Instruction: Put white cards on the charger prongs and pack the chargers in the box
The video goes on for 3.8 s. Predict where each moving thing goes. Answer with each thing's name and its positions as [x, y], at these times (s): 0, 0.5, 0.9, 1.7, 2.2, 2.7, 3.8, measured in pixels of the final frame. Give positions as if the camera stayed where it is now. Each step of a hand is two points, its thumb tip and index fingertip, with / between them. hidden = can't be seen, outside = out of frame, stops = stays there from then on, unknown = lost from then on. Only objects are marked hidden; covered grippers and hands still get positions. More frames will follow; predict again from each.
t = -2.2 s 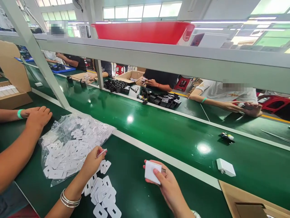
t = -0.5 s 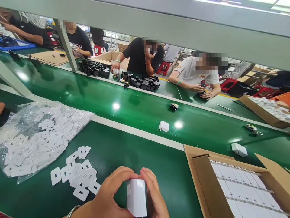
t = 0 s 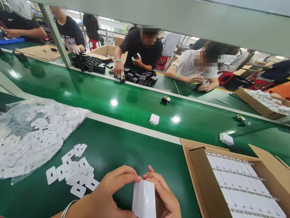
white charger: [144, 199] [150, 210] [154, 212] [150, 186] [148, 177] [148, 183] [145, 178]
left hand: outside/[142, 183] outside/[146, 192] outside/[152, 199] unknown
right hand: outside/[144, 183] outside/[152, 198] outside/[152, 202] unknown

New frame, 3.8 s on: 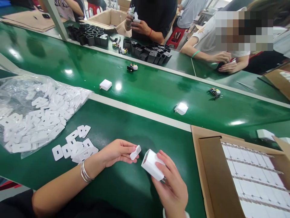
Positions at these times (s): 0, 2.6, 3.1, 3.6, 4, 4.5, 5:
white charger: [153, 165] outside hidden hidden hidden hidden hidden
white charger: [265, 135] [265, 135] [265, 135] [214, 109] [140, 118] [98, 147] [98, 147]
white slotted card: hidden hidden hidden hidden [89, 128] [102, 136] [100, 142]
right hand: [154, 171]/[153, 163] outside [289, 172]/[270, 173] [209, 100]/[209, 105] [147, 123]/[144, 111] [117, 155]/[105, 140] [119, 155]/[110, 141]

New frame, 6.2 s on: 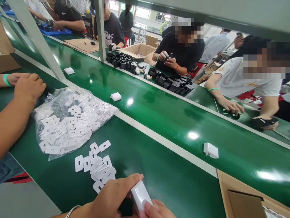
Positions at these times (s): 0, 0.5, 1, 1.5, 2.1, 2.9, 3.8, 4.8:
white charger: [142, 196] outside outside outside [126, 205] outside outside [170, 166]
white slotted card: hidden hidden [146, 199] [145, 200] hidden hidden [148, 196] outside
left hand: [139, 214]/[142, 178] outside outside outside/[139, 197] outside/[138, 190] outside/[142, 196] outside/[150, 187] outside/[205, 192]

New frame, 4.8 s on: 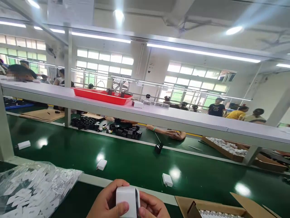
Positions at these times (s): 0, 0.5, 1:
white charger: [127, 202] [122, 207] [122, 202]
white slotted card: [138, 202] [131, 213] [129, 206]
left hand: [127, 210]/[127, 191] [126, 189]/[126, 196] [126, 189]/[127, 198]

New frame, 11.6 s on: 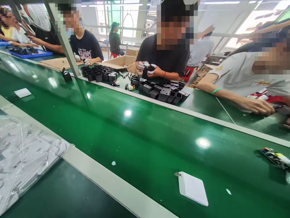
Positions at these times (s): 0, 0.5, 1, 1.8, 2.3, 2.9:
white charger: [193, 188] [193, 188] [159, 182] [154, 194] outside hidden

